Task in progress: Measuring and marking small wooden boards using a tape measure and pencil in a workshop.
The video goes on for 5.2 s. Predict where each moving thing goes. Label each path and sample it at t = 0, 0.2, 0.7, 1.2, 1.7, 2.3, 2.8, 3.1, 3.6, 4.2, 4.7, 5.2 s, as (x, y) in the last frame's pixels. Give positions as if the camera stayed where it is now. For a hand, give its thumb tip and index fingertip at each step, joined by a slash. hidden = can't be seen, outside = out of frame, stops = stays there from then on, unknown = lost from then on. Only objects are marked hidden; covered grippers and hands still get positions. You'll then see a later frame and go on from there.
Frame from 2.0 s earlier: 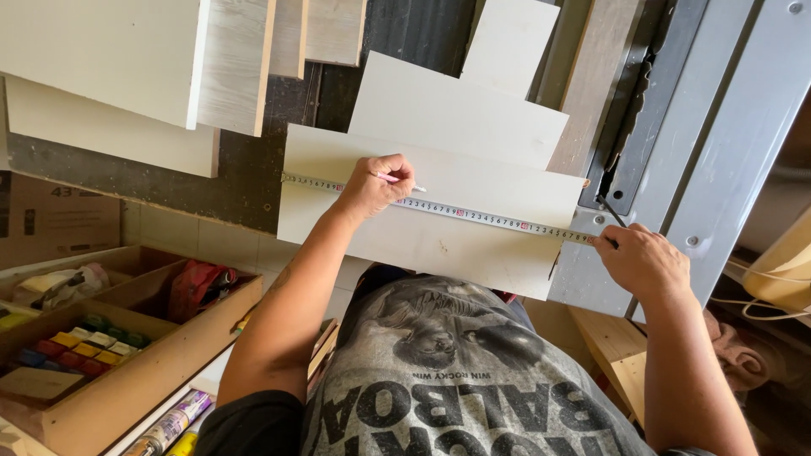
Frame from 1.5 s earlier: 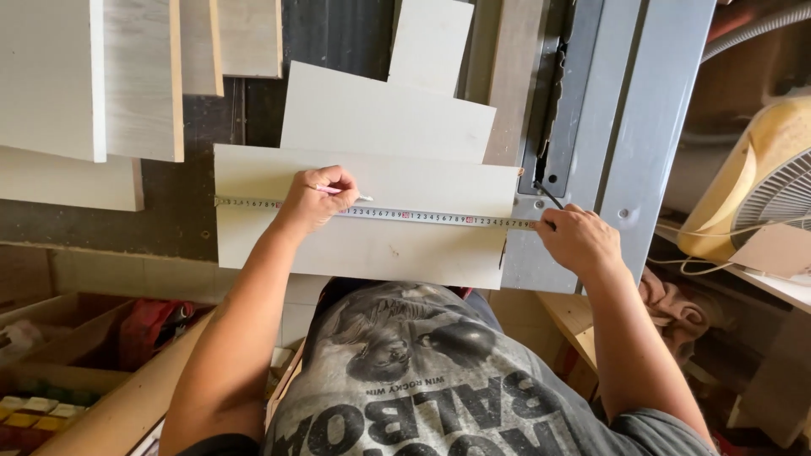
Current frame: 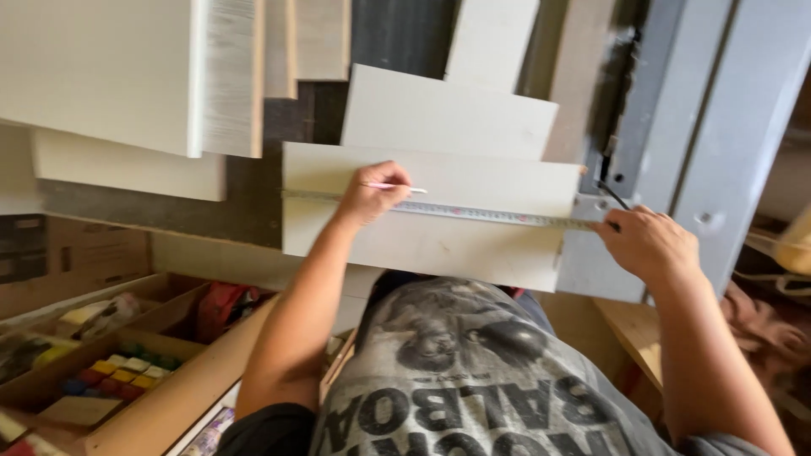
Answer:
pink and white pencil: (394, 187) (393, 187) (393, 186) (397, 188) (400, 188) (325, 175) (279, 218) (285, 223) (300, 228) (354, 202) (412, 180) (420, 179)
yellow and black tape measure: (616, 228) (613, 229) (616, 228) (613, 228) (611, 228) (541, 342) (444, 389) (432, 399) (432, 409) (429, 407) (435, 403) (440, 405)
left hand: (407, 192)/(405, 190) (402, 192)/(403, 193) (407, 189)/(405, 191) (411, 192)/(408, 194) (414, 193)/(409, 193) (351, 185)/(349, 183) (295, 234)/(297, 232) (299, 239)/(302, 240) (315, 242)/(316, 241) (366, 203)/(379, 202) (423, 190)/(426, 190) (430, 187)/(428, 190)
right hand: (598, 219)/(603, 226) (600, 219)/(602, 231) (602, 217)/(603, 226) (599, 218)/(603, 228) (602, 217)/(602, 229) (524, 319)/(521, 331) (440, 375)/(434, 374) (432, 384)/(423, 393) (434, 393)/(423, 394) (433, 392)/(420, 396) (439, 391)/(424, 397) (445, 393)/(431, 397)

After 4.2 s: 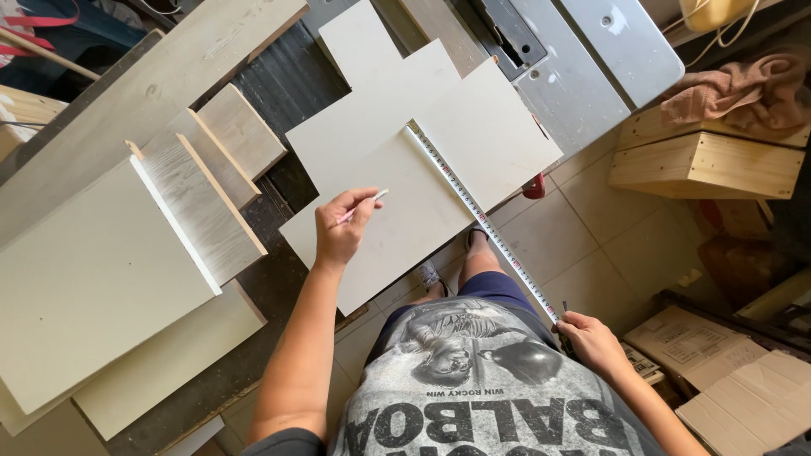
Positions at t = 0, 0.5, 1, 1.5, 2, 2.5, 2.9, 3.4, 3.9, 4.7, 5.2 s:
pink and white pencil: (361, 208) (389, 165) (395, 162) (397, 160) (400, 157) (336, 225) (288, 276) (295, 264) (350, 218) (402, 235) (574, 225)
yellow and black tape measure: (569, 338) (571, 334) (576, 331) (577, 329) (575, 326) (591, 295) (587, 176) (559, 127) (621, 87) (612, 284) (646, 229)
long white board with chipped end: (422, 184) (422, 184) (422, 184) (422, 184) (422, 184) (422, 184) (419, 190) (418, 177) (462, 120) (381, 123) (381, 123)
left hand: (369, 199)/(378, 193) (403, 165)/(405, 163) (406, 162)/(408, 165) (411, 160)/(409, 163) (419, 156)/(414, 161) (333, 186)/(341, 181) (307, 264)/(289, 259) (318, 248)/(298, 247) (381, 213)/(350, 205) (426, 243)/(415, 224) (590, 238)/(591, 229)
right hand: (560, 322)/(554, 338) (564, 321)/(558, 338) (571, 318)/(564, 333) (572, 314)/(564, 329) (570, 310)/(561, 326) (583, 266)/(572, 276) (579, 147)/(568, 151) (527, 108)/(536, 105) (606, 60)/(595, 65) (622, 254)/(610, 258) (642, 225)/(642, 198)

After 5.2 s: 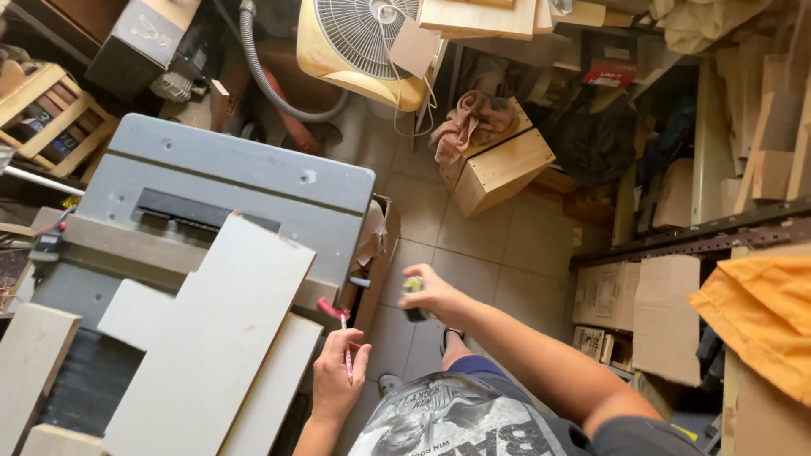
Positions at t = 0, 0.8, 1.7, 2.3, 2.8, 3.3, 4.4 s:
pink and white pencil: (346, 347) (318, 298) (596, 190) (672, 133) (653, 107) hidden outside
yellow and black tape measure: (416, 298) (302, 221) hidden hidden hidden hidden hidden
left hand: (365, 346)/(361, 339) (334, 292)/(335, 290) (603, 205)/(599, 206) (671, 146)/(668, 146) (661, 115)/(646, 121) (721, 91)/(702, 104) outside
right hand: (402, 304)/(404, 275) (293, 235)/(294, 203) (639, 281)/(638, 284) (687, 267)/(686, 271) (714, 195)/(712, 199) (736, 189)/(729, 202) (785, 241)/(784, 240)

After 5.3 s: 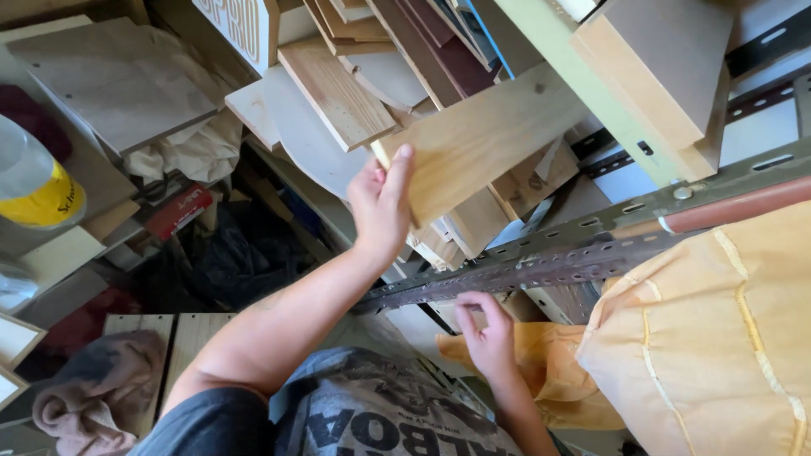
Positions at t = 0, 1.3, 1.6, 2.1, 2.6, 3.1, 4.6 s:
pink and white pencil: hidden (344, 253) (340, 297) (319, 319) (318, 312) (317, 308) (403, 260)
pine plank with dark knot: (479, 143) (465, 114) stops
grey wood-grain rectangular board: hidden (503, 140) (489, 137) (476, 138) (496, 136) (511, 146) (518, 138)
grey board with angled brown edge: hidden (485, 168) (485, 168) (485, 168) (485, 168) (485, 168) (516, 148)
yellowish pine board: hidden (459, 48) (451, 56) (442, 61) (458, 56) (472, 54) (464, 52)
left hand: (407, 151)/(398, 186) (352, 260)/(341, 274) (346, 301)/(343, 314) (327, 323)/(324, 336) (325, 316)/(328, 326) (325, 313)/(325, 326) (403, 265)/(422, 227)
right hand: (458, 307)/(458, 299) (534, 203)/(542, 234) (527, 203)/(539, 234) (515, 199)/(528, 226) (543, 208)/(513, 205) (481, 243)/(506, 188) (535, 206)/(511, 194)

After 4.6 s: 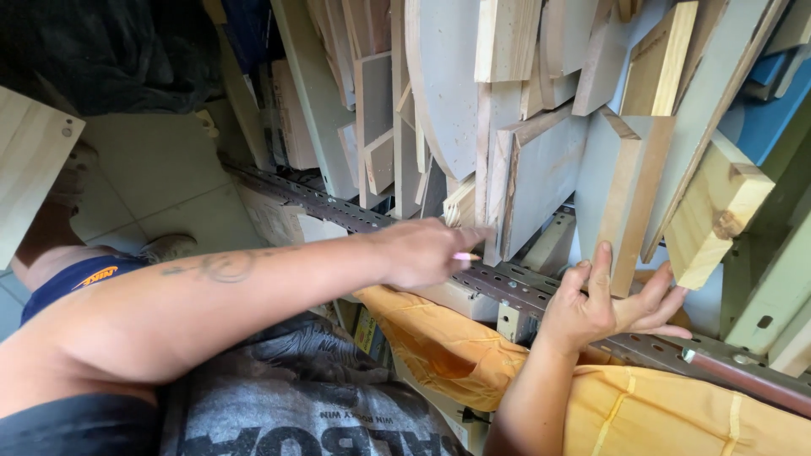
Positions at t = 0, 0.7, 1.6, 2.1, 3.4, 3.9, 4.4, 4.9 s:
pink and white pencil: (464, 256) (546, 288) (542, 286) (501, 260) (516, 267) (512, 259) (507, 251) (502, 239)
pine plank with dark knot: (716, 209) (716, 209) (716, 209) (716, 209) (716, 209) (716, 209) (674, 208) (634, 199)
grey wood-grain rectangular board: (641, 203) (644, 203) (642, 198) (647, 201) (641, 199) (636, 202) (600, 199) (569, 191)
grey board with angled brown edge: (611, 196) (619, 196) (616, 190) (620, 194) (616, 193) (613, 195) (577, 193) (539, 187)
grey board with broken edge: (539, 177) (585, 190) (591, 197) (591, 200) (587, 206) (585, 206) (555, 197) (514, 181)
grey board with pale edge: (497, 196) (497, 196) (497, 196) (529, 174) (559, 193) (552, 189) (523, 177) (499, 175)
yellowish pine board: (661, 63) (665, 62) (664, 57) (664, 59) (657, 60) (658, 63) (640, 99) (612, 116)
left hand: (471, 269)/(500, 230) (536, 292)/(580, 245) (509, 295)/(555, 254) (482, 273)/(497, 209) (487, 275)/(550, 224) (521, 244)/(547, 220) (487, 247)/(492, 238) (492, 245)/(484, 242)
right hand: (603, 270)/(594, 248) (589, 257)/(598, 248) (578, 251)/(591, 247) (582, 259)/(595, 249) (577, 258)/(591, 247) (575, 259)/(589, 249) (538, 249)/(560, 240) (502, 245)/(532, 234)

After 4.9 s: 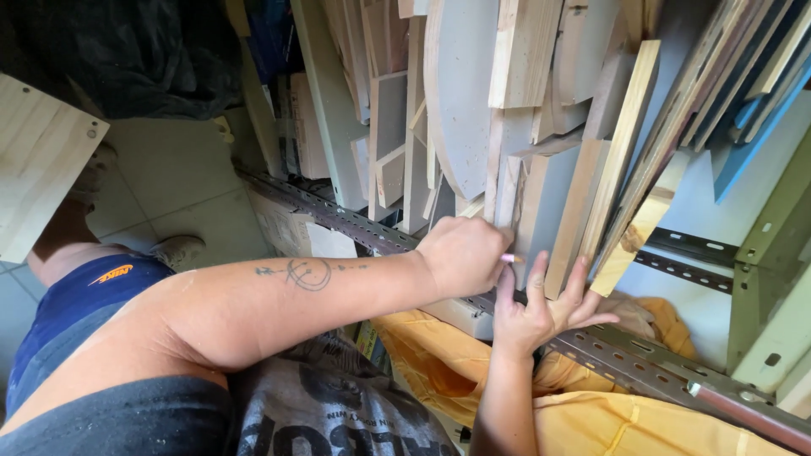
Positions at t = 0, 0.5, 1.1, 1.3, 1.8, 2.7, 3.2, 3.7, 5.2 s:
pink and white pencil: (509, 258) (563, 170) (565, 151) (545, 159) (511, 189) (249, 320) hidden hidden outside
pine plank with dark knot: (640, 228) (626, 218) (661, 233) (661, 233) (661, 233) (661, 233) (661, 233) (661, 233) hidden
grey wood-grain rectangular board: (577, 215) (559, 214) (549, 225) (540, 234) (524, 237) (473, 286) (281, 281) (318, 453) outside
yellowish pine board: (621, 146) (621, 142) (631, 115) (625, 111) hidden hidden hidden hidden hidden
left hand: (499, 264)/(491, 261) (584, 197)/(551, 163) (568, 184)/(556, 159) (560, 191)/(544, 161) (527, 218)/(513, 213) (367, 291)/(344, 280) (13, 382)/(49, 268) outside outside
right hand: (508, 264)/(539, 255) (512, 279)/(519, 277) (510, 273)/(564, 259) (506, 275)/(567, 259) (525, 305)/(574, 264) (511, 287)/(555, 255) (464, 272)/(451, 221) (475, 293)/(409, 282) outside

